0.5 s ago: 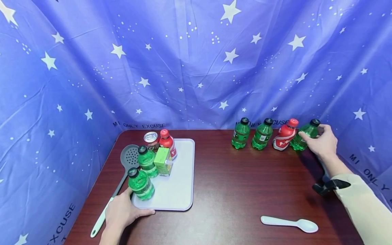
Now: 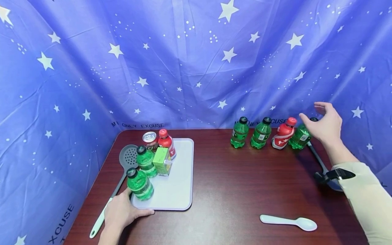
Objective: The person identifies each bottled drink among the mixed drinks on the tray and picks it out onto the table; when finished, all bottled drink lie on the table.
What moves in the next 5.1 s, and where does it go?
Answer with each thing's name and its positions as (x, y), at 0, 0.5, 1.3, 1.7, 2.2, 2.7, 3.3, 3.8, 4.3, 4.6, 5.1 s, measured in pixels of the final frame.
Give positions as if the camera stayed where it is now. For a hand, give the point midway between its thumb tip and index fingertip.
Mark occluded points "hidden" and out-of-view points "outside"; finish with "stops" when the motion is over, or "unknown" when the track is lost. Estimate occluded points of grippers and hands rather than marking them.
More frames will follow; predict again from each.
small red bottle with red cap: (167, 144) (167, 144) (167, 144) (167, 144) (167, 144) (167, 144) (166, 143) (173, 140) (193, 136) (208, 138) (227, 144)
right hand: (314, 107) (279, 90) (198, 101) (176, 114) (172, 129) (167, 136) (165, 140) (171, 136) (191, 132) (207, 135) (227, 140)

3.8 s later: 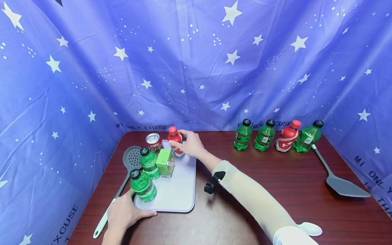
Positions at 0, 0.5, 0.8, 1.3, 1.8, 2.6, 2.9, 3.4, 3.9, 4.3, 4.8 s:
small red bottle with red cap: (176, 142) (196, 137) (211, 140) (230, 146) (244, 150) (248, 152) stops
right hand: (174, 138) (194, 134) (210, 137) (230, 142) (246, 146) (251, 147) (250, 148) (251, 147) (253, 131) (243, 119) (212, 128)

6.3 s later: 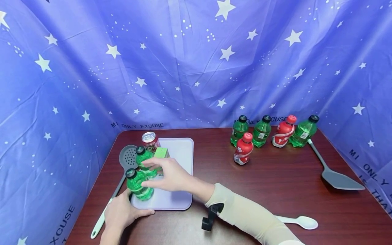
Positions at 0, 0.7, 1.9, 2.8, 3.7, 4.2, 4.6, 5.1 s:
green soda bottle with black cap: (140, 185) (139, 185) (149, 180) (191, 160) (232, 158) (258, 162) (272, 161) (273, 152)
left hand: (146, 203) (145, 203) (145, 199) (145, 199) (145, 198) (150, 191) stops
right hand: (144, 175) (140, 178) (146, 177) (191, 160) (235, 156) (260, 159) (277, 157) (280, 150)

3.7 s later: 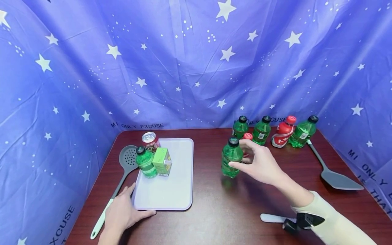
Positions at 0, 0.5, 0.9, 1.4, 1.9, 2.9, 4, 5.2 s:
green soda bottle with black cap: (232, 158) (258, 162) (272, 161) (273, 153) (269, 149) stops
left hand: (146, 199) (150, 191) stops
right hand: (235, 156) (260, 159) (277, 157) (280, 150) (275, 144) (273, 144) (270, 131) (194, 115)

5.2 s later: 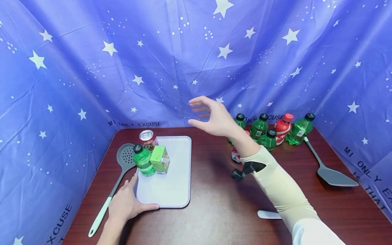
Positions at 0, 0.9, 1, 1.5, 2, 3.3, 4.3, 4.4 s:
green soda bottle with black cap: (143, 160) (143, 160) (143, 160) (143, 160) (143, 160) (142, 159) (163, 129) (167, 127)
right hand: (191, 113) (149, 131) (146, 133) (144, 143) (142, 149) (138, 157) (159, 124) (164, 123)

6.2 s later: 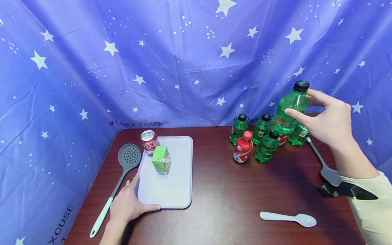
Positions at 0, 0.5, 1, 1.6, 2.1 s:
green soda bottle with black cap: (290, 109) (306, 118) (305, 130) (300, 141) (294, 145)
right hand: (298, 100) (316, 109) (316, 122) (309, 135) (304, 138)

